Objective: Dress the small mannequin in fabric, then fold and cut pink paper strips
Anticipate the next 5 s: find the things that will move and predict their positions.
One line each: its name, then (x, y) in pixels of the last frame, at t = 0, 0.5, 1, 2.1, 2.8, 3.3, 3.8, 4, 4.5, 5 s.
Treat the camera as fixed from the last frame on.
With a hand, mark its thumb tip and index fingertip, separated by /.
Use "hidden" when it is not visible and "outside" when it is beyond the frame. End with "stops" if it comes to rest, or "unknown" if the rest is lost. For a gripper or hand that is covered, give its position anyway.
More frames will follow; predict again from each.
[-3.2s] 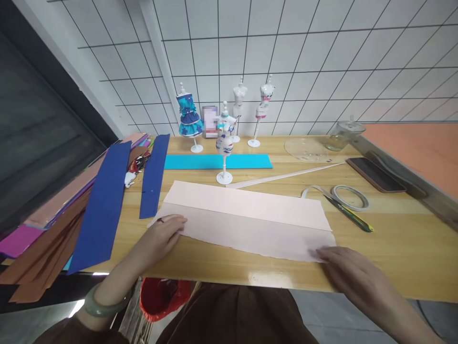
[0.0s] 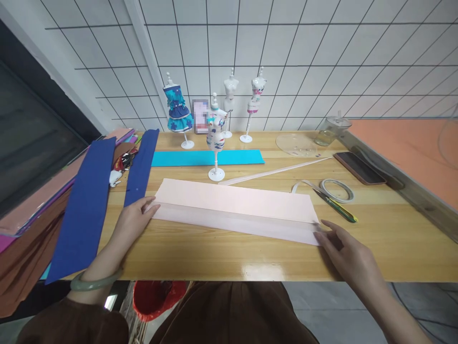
wide folded pink paper strip: (235, 210) (235, 210) (235, 211) (236, 211) (233, 209) (236, 211) (239, 214) (243, 214) (242, 215) (238, 214)
left hand: (157, 205)/(154, 198) (157, 205)/(154, 199) (156, 205)/(155, 198) (157, 206)/(156, 199) (267, 275)/(263, 234) unknown
right hand: (318, 235)/(321, 224) (318, 235)/(320, 223) (322, 236)/(324, 226) (323, 244)/(309, 227) (317, 250)/(295, 235) (271, 262)/(265, 237) (280, 268)/(279, 237) (281, 272)/(280, 238) (281, 271)/(279, 239) (234, 258)/(230, 232)

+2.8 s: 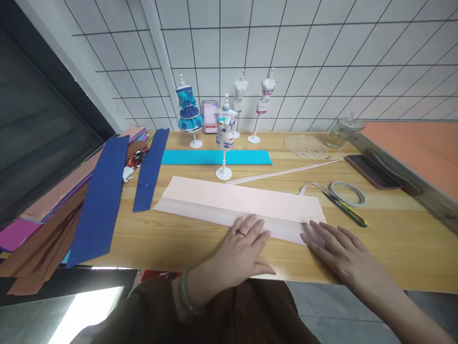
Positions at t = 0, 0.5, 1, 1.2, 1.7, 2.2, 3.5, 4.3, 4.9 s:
wide folded pink paper strip: (240, 207) (243, 209) (245, 213) (250, 213) (249, 214) (245, 213) (245, 214) (243, 212) (240, 209)
right hand: (325, 252)/(303, 236) (277, 261)/(272, 235) (286, 268)/(286, 237) (287, 272)/(286, 238) (287, 272)/(286, 239) (240, 255)/(237, 230) (260, 261)/(256, 233) (325, 245)/(315, 233) (323, 241)/(317, 237)

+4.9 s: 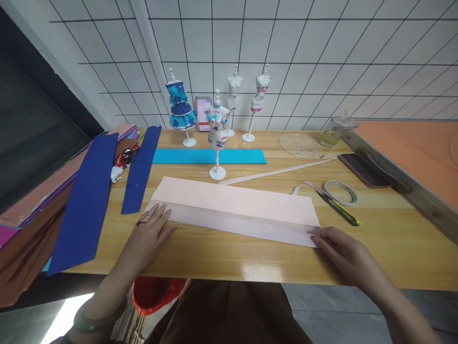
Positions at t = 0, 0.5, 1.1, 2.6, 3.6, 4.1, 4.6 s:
left hand: (174, 229)/(172, 210) (172, 229)/(170, 212) (234, 250)/(233, 229) (242, 261)/(239, 232) (270, 239)/(264, 227) (267, 231)/(260, 233) (266, 234)/(259, 231)
right hand: (316, 241)/(310, 237) (315, 241)/(313, 233) (272, 267)/(265, 246) (309, 247)/(305, 240) (321, 248)/(313, 242) (318, 241)/(312, 239) (314, 240)/(310, 236)

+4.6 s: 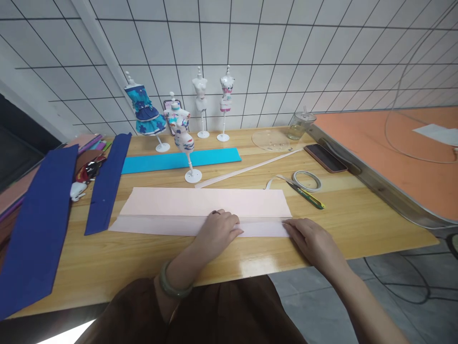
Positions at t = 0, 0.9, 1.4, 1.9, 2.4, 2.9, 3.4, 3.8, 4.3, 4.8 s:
wide folded pink paper strip: (205, 211) (205, 212) (205, 211) (203, 210) (215, 215) (218, 219) (220, 216) (215, 216) (211, 216) (210, 213)
left hand: (243, 231)/(237, 229) (255, 244)/(264, 239) (255, 246)/(263, 239) (253, 246)/(264, 240) (249, 250)/(258, 233) (182, 260)/(179, 223) (131, 247)/(126, 224) (127, 247)/(125, 225) (124, 247)/(123, 226) (123, 247)/(122, 225)
right hand: (287, 229)/(285, 225) (289, 228)/(288, 220) (260, 267)/(256, 242) (282, 263)/(290, 238) (268, 270)/(270, 241) unknown

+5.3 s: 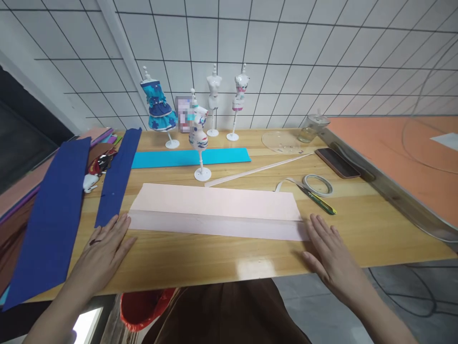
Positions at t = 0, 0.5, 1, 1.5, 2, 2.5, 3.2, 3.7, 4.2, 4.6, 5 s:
yellow and green thread snips: (317, 200) (317, 200) (317, 200) (317, 200) (313, 196) (325, 210) (345, 233) (329, 244) (335, 236) (308, 199) (296, 197)
left hand: (130, 241)/(130, 218) (125, 241)/(130, 218) (142, 235)/(137, 216) (150, 240)/(147, 215) (154, 234)/(148, 215) (271, 233)/(261, 227) (288, 237)/(281, 223) (287, 231)/(280, 231) (288, 231)/(282, 231) (289, 230)/(286, 229) (255, 213)/(259, 194)
right hand: (299, 253)/(304, 223) (297, 267)/(297, 235) (291, 261)/(290, 231) (288, 263)/(286, 233) (323, 211)/(316, 203) unknown

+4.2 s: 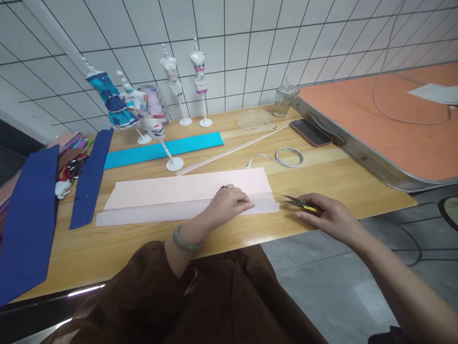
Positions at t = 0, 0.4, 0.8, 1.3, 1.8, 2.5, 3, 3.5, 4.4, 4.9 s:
wide folded pink paper strip: (190, 197) (190, 197) (195, 200) (233, 188) (222, 181) (234, 171) (244, 172) (240, 171) (234, 174) (234, 171)
yellow and green thread snips: (301, 204) (277, 172) (262, 173) (333, 119) (243, 96) (267, 175) (290, 195) (281, 195) (264, 257) (256, 270)
left hand: (254, 205)/(251, 207) (254, 204)/(253, 205) (221, 194)/(224, 175) (176, 198)/(167, 204) (207, 182)/(211, 187) (224, 177)/(231, 177) (231, 190)/(228, 191) (260, 188)/(254, 192) (243, 202)/(234, 205) (243, 208)/(236, 207)
right hand: (298, 214)/(297, 202) (273, 178)/(272, 172) (261, 178)/(261, 178) (321, 131)/(319, 129) (248, 107)/(244, 105) (259, 182)/(262, 185) (277, 202)/(279, 207) (265, 203)/(271, 207) (270, 242)/(255, 253) (262, 248)/(248, 264)

